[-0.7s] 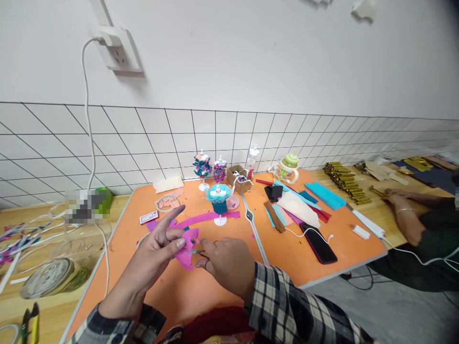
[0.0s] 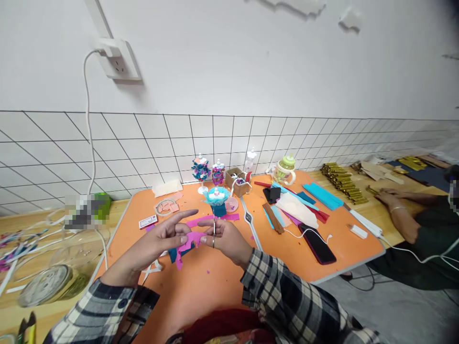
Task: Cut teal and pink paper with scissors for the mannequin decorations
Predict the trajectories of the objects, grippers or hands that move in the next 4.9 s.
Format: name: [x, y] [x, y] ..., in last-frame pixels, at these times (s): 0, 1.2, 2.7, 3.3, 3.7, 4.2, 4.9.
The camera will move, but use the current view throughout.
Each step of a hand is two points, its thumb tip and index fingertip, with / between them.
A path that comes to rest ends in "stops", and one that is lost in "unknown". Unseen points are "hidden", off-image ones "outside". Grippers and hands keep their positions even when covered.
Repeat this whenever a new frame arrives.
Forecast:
small metal scissors: [214, 231] [207, 260] [244, 250] [249, 244] [228, 245] [212, 252] [212, 255]
pink crepe paper scrap: [188, 244] [186, 240] hidden hidden [166, 227] stops
long pink crepe paper strip: [205, 221] [205, 221] [205, 221] [198, 211] [203, 237] [198, 239] [197, 240]
left hand: [190, 237]/[197, 212] [192, 240]/[196, 234] unknown
right hand: [194, 241]/[196, 226] [196, 290]/[198, 289] [241, 262]/[244, 249] [243, 255]/[249, 249] [223, 262]/[230, 235] [215, 267]/[215, 259] [214, 269]/[216, 266]

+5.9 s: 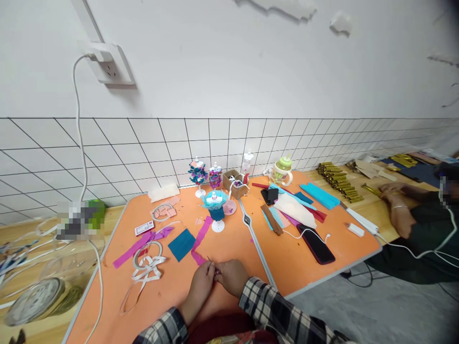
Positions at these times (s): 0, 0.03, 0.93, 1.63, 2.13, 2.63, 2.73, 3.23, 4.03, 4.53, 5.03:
small metal scissors: [211, 262] [211, 262] [236, 245] [240, 248] stops
long pink crepe paper strip: [196, 246] [196, 246] [203, 254] [209, 251] [206, 236] [199, 241] [200, 241] [204, 249] [195, 254] [193, 250] [190, 252]
left hand: [220, 266]/[218, 260] [219, 266]/[217, 260] [198, 257]/[206, 259] [198, 243]/[204, 239] [184, 215]/[190, 209] [177, 232]/[183, 223] [177, 232]/[184, 224] [206, 253]/[208, 247] [197, 293]/[205, 281] [197, 297]/[205, 282] [197, 296]/[203, 287]
right hand: [215, 276]/[216, 274] [215, 276]/[216, 275] [232, 260]/[231, 242] [207, 260]/[211, 256] [210, 249]/[212, 250] [215, 264]/[216, 259] [219, 260]/[219, 252] [222, 282]/[213, 272] [202, 269]/[201, 265] [197, 265]/[196, 256] [195, 266]/[194, 258]

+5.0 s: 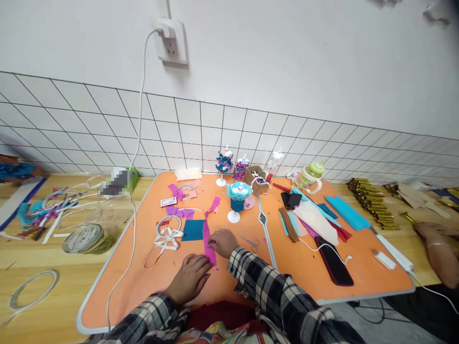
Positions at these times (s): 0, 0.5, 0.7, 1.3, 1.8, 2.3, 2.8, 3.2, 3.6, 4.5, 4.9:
long pink crepe paper strip: [207, 232] [205, 234] [207, 237] [206, 237] [211, 237] [220, 242] [223, 244] [225, 247] [225, 250] [223, 241] [223, 242]
left hand: [208, 273]/[214, 267] [207, 268]/[211, 269] [207, 262]/[211, 264] [203, 255]/[208, 253] [209, 255]/[211, 250] [204, 251]/[216, 241] [214, 251]/[225, 245] [217, 261]/[227, 258] [219, 263]/[226, 261] [216, 273]/[222, 268] [222, 276]/[228, 266]
right hand: [208, 246]/[208, 238] [211, 246]/[211, 239] [217, 255]/[212, 252] [215, 256]/[209, 252] [215, 252]/[216, 244] [224, 260]/[226, 252] [230, 264]/[232, 257] [230, 267]/[233, 257] [231, 275]/[229, 270] [228, 266]/[230, 265] [228, 265]/[230, 264]

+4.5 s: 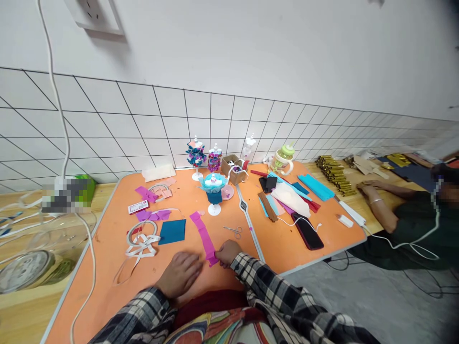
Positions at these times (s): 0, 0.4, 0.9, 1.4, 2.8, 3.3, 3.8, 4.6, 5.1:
left hand: [200, 271]/[206, 264] [207, 272]/[212, 260] [209, 263]/[215, 247] [206, 262]/[215, 247] [208, 250]/[208, 247] [206, 250]/[204, 244] [197, 247]/[202, 237] [203, 248]/[213, 269] [210, 248]/[209, 250]
right hand: [213, 260]/[215, 259] [213, 259]/[215, 258] [213, 258]/[215, 256] [216, 247]/[218, 242] [208, 249]/[211, 242] [211, 241]/[214, 235] [207, 250]/[208, 244] [214, 261]/[212, 261] [215, 258]/[208, 255]

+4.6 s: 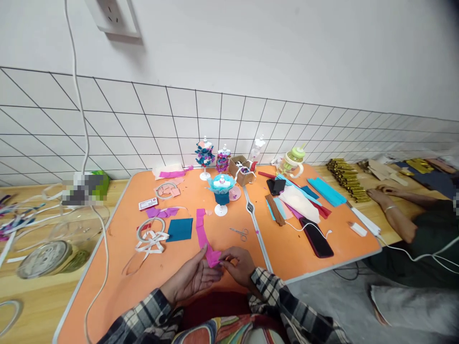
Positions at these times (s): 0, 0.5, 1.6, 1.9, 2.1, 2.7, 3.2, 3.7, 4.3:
left hand: [209, 248]/[218, 270] [217, 249]/[215, 251] [214, 243]/[209, 259] [212, 241]/[206, 258] [210, 238]/[206, 261] [211, 264]/[209, 248] [213, 247]/[204, 250] [213, 248]/[209, 247] [212, 243]/[207, 250]
right hand: [219, 262]/[217, 262] [221, 260]/[214, 256] [206, 241]/[206, 239] [208, 237]/[208, 238] [202, 247]/[205, 239] [207, 238]/[209, 239] [211, 235]/[211, 234] [208, 238]/[211, 230] [208, 236]/[208, 237]

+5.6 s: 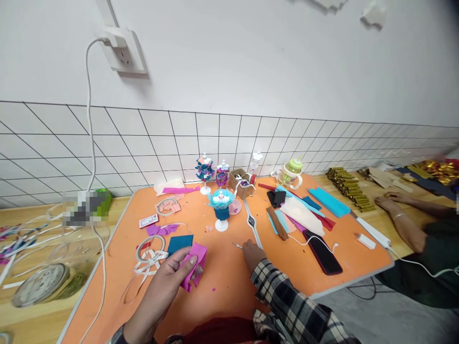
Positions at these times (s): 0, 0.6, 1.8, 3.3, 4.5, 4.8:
small metal scissors: [239, 246] hidden [213, 295] [214, 303] [213, 293] [211, 289]
long pink crepe paper strip: [196, 261] [189, 256] [197, 272] [189, 288] [191, 279] [189, 280]
left hand: [199, 254]/[201, 253] [193, 253]/[195, 244] [203, 275]/[205, 267] [202, 287]/[191, 292] [200, 270]/[202, 275] [201, 273]/[196, 286]

